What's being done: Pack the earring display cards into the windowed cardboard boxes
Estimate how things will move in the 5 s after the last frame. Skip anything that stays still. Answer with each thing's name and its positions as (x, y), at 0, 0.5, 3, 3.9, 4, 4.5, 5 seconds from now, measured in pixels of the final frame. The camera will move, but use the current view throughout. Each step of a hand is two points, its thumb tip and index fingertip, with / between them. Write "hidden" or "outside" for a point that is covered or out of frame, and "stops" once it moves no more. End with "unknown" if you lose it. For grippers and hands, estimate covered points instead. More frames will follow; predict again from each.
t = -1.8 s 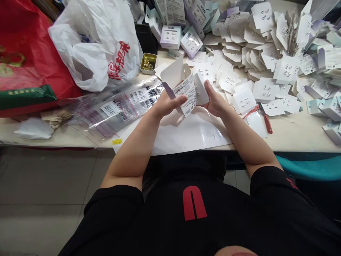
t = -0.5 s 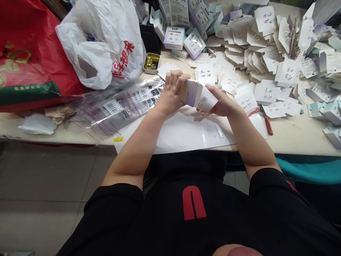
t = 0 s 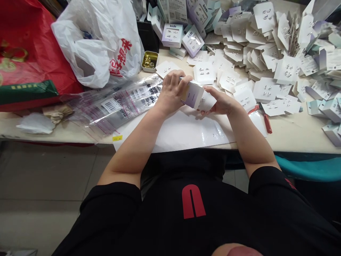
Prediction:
purple and white windowed box: (192, 94) (190, 88) (189, 92) (193, 89) (193, 86) (195, 86) (194, 80)
white earring display card: (206, 102) (205, 91) hidden hidden hidden hidden hidden
left hand: (192, 98)/(191, 81) (193, 99)/(185, 75) unknown
right hand: (200, 87)/(193, 95) (211, 70)/(193, 94) (188, 99)/(189, 78) (190, 103)/(192, 70) (188, 103)/(195, 70) (186, 101)/(192, 74) (188, 98)/(206, 59)

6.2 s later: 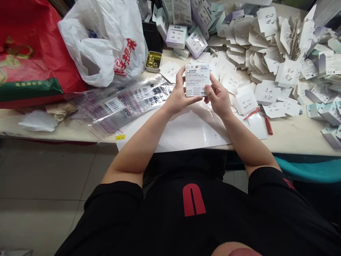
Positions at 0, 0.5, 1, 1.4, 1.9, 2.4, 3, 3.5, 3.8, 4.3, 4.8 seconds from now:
purple and white windowed box: (197, 80) (196, 78) (211, 46) (226, 16) stops
white earring display card: (208, 73) (208, 73) (208, 73) (208, 73) (208, 73) (189, 71) (203, 90) stops
left hand: (201, 101)/(188, 63) (204, 96)/(190, 65) (193, 87)/(192, 71) (194, 89)/(197, 81) (194, 89)/(196, 83) (172, 63)/(176, 68) (196, 88)/(198, 86) (193, 83)/(195, 88) (198, 84)/(199, 79) (201, 87)/(196, 88) (199, 83)/(194, 91)
right hand: (204, 85)/(203, 70) (203, 86)/(198, 74) (222, 39)/(215, 50) (200, 50)/(199, 45) (223, 36)/(223, 36) (197, 96)/(187, 91) (212, 82)/(210, 83) (219, 76)/(193, 90) (206, 84)/(193, 93) (197, 95)/(194, 98) (205, 87)/(202, 89)

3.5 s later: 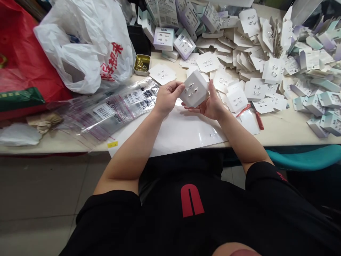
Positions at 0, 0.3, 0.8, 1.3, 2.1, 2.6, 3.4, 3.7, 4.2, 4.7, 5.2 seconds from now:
white earring display card: (194, 90) (194, 91) (192, 92) (194, 92) (195, 81) (196, 85) (202, 92) (198, 94) (197, 96) (186, 100) (183, 100)
left hand: (184, 85)/(186, 89) (189, 86)/(190, 81) (192, 88)/(187, 90) (189, 84)/(185, 93) (189, 84)/(187, 86) (189, 85)/(183, 89) (197, 92)/(196, 98) (194, 92)/(190, 76) (190, 88)/(187, 92) (181, 91)/(182, 94) (179, 94)/(176, 80)
right hand: (209, 76)/(185, 91) (196, 85)/(185, 94) (189, 96)/(186, 99) (196, 88)/(194, 90) (203, 83)/(201, 93) (197, 90)/(198, 85) (217, 86)/(188, 89) (204, 91)/(188, 92) (208, 83)/(186, 95) (282, 73)/(276, 76) (301, 111)/(307, 94)

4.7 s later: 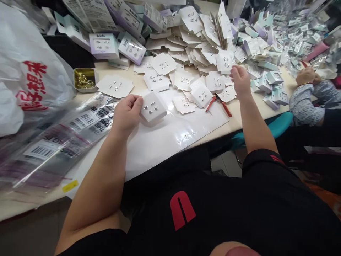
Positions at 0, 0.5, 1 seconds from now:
left hand: (142, 101)/(144, 103) (142, 104)/(134, 90) (138, 102)/(135, 92)
right hand: (232, 64)/(229, 67) (258, 92)/(258, 76) (226, 80)/(233, 74)

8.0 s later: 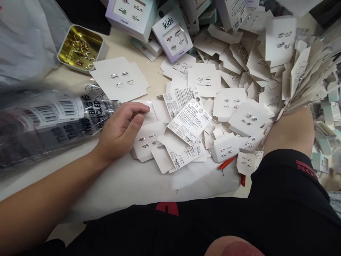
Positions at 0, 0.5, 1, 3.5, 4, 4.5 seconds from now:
mint and purple windowed boxes: hidden outside outside (209, 137) stops
left hand: (141, 112)/(148, 111) (147, 115)/(153, 112) (150, 109)/(154, 111) (136, 108)/(142, 99) (135, 111)/(144, 99) (141, 114)/(155, 101)

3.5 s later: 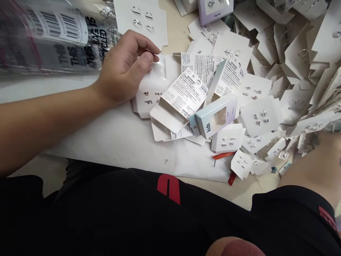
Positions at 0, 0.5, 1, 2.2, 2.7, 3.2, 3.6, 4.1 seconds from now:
purple and white windowed box: hidden hidden outside (155, 65) (100, 28) (111, 48) (83, 40) hidden
white earring display card: (261, 117) (261, 117) (261, 117) (261, 117) (271, 115) (292, 111) (188, 82) (180, 113)
left hand: (148, 55)/(158, 50) (147, 51)/(160, 52) (153, 54)/(170, 60) (149, 124)/(161, 22) unknown

